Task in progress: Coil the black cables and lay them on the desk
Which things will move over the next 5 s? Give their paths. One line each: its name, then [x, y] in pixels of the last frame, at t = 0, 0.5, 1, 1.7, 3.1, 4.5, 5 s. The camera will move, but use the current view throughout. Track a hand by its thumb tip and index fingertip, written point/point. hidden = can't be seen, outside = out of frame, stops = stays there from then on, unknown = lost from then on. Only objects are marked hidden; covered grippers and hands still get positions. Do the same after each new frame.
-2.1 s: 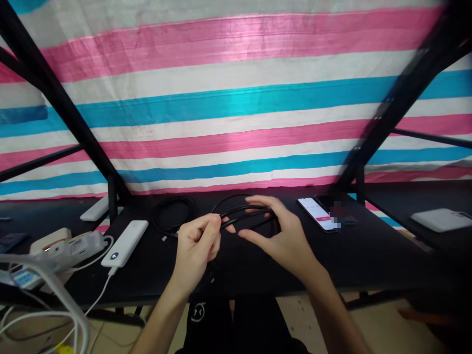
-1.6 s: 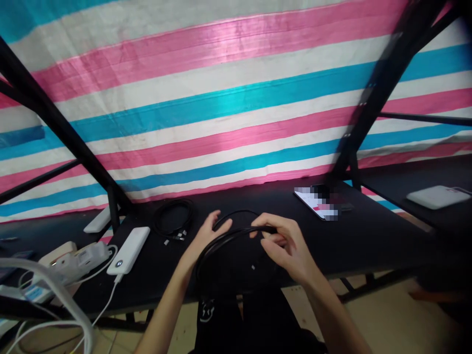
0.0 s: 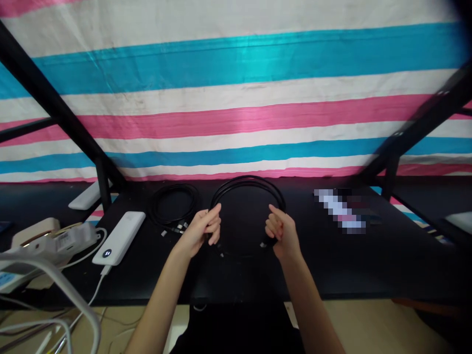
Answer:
black cable: [247, 211] [269, 256] [312, 269] [299, 301] hidden [253, 196] [264, 195]
left hand: [221, 202]/[207, 223] [250, 226]/[230, 246] [235, 231]/[206, 196] [229, 248]/[220, 236] [256, 286]/[252, 289] [236, 206]/[226, 200] [261, 217]/[263, 211]
right hand: [265, 206]/[278, 227] [246, 218]/[240, 231] [300, 218]/[283, 216] [299, 236]/[283, 232] [269, 288]/[264, 264] [263, 196]/[264, 192] [300, 224]/[293, 220]

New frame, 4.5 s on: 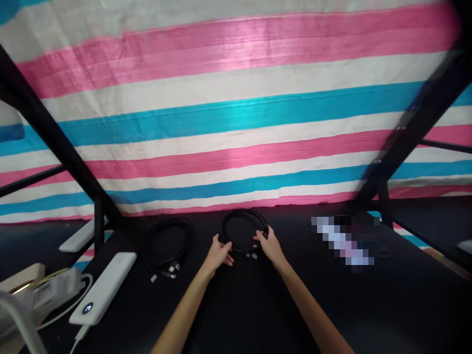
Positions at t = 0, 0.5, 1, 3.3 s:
black cable: [244, 232] [247, 231] [239, 227] [234, 231]
black cable: [166, 245] [166, 245] [166, 245] [146, 230]
left hand: [230, 241]/[221, 233] [257, 253]/[258, 246] [251, 243]/[248, 239] [116, 232]/[129, 238]
right hand: [257, 229]/[259, 224] [296, 262]/[289, 257] [319, 343]/[305, 338] [271, 333]/[264, 294]

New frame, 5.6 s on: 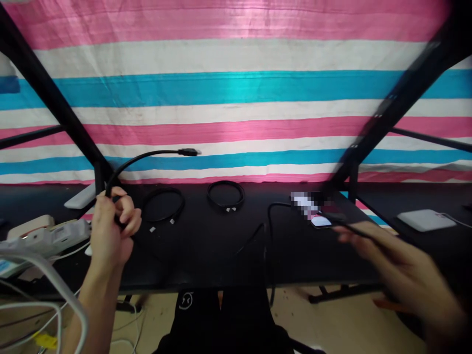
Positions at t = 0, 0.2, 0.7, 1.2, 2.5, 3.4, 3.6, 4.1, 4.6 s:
black cable: [199, 236] [192, 239] [171, 232] [174, 236] [215, 221] [239, 236] [237, 239] [235, 247] [242, 262]
left hand: [102, 193]/[123, 195] [109, 189]/[125, 193] [84, 188]/[100, 189] [78, 195]/[95, 196] [199, 210]/[200, 213] [205, 201]/[194, 222] [197, 202]/[194, 226] [201, 234]/[208, 236] [191, 244]/[209, 216]

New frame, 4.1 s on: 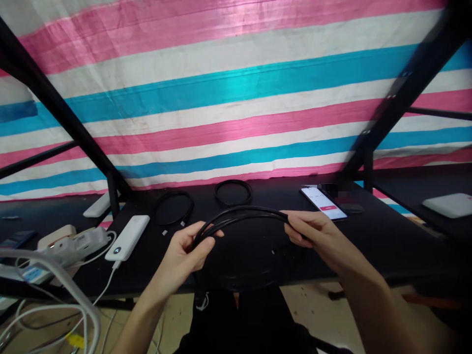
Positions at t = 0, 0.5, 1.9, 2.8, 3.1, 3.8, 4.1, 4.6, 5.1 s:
black cable: [247, 246] [255, 261] [241, 233] [253, 282] [257, 284] [250, 265] [247, 254] [241, 231] [245, 257]
left hand: [212, 235]/[219, 237] [203, 245]/[218, 217] [213, 222]/[215, 218] [212, 238]/[229, 260] [219, 243]/[230, 260] [227, 234]/[232, 233] [218, 224]/[206, 242] [210, 213]/[204, 233] [201, 229]/[211, 243]
right hand: [286, 215]/[297, 240] [281, 240]/[267, 213] [282, 217]/[275, 218] [287, 238]/[268, 225] [285, 244]/[268, 231] [267, 236]/[256, 226] [275, 224]/[267, 214] [274, 230]/[262, 233] [288, 238]/[275, 236]

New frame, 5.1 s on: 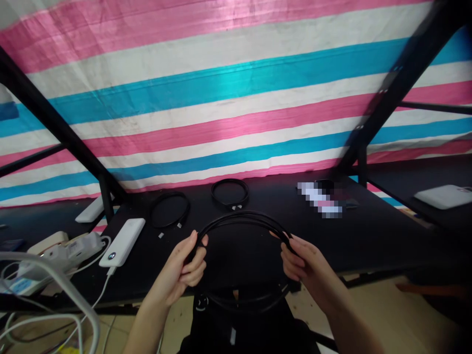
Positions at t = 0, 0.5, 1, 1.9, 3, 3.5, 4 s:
black cable: [242, 259] [250, 279] [247, 277] [235, 200] [228, 191] [232, 199] [229, 190]
left hand: [196, 231]/[207, 245] [213, 256]/[204, 277] [215, 250]/[215, 271] [206, 193]/[212, 192] [220, 179]/[208, 201] [206, 184]/[204, 201] [217, 186]/[214, 186]
right hand: [285, 238]/[272, 235] [280, 254]/[270, 249] [281, 245]/[265, 240] [261, 180]/[251, 182] [222, 182]/[216, 174] [231, 172]/[229, 176] [241, 183]/[242, 184]

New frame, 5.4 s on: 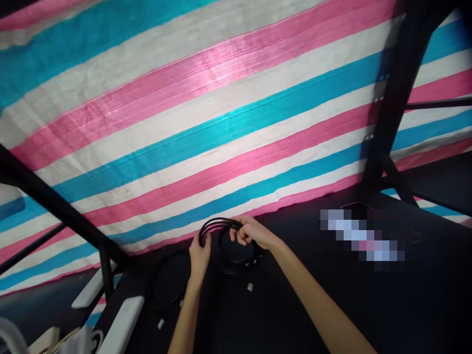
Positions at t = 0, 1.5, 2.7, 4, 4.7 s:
black cable: [227, 244] [217, 241] [212, 246] [235, 238] [238, 241]
left hand: [211, 233]/[206, 229] [192, 239]/[199, 246] [187, 251]/[197, 263] [219, 235]/[217, 245] [216, 236]/[213, 231]
right hand: [244, 238]/[225, 230] [235, 210]/[234, 213] [227, 215]/[247, 227] [239, 215]/[244, 209] [252, 223]/[246, 218]

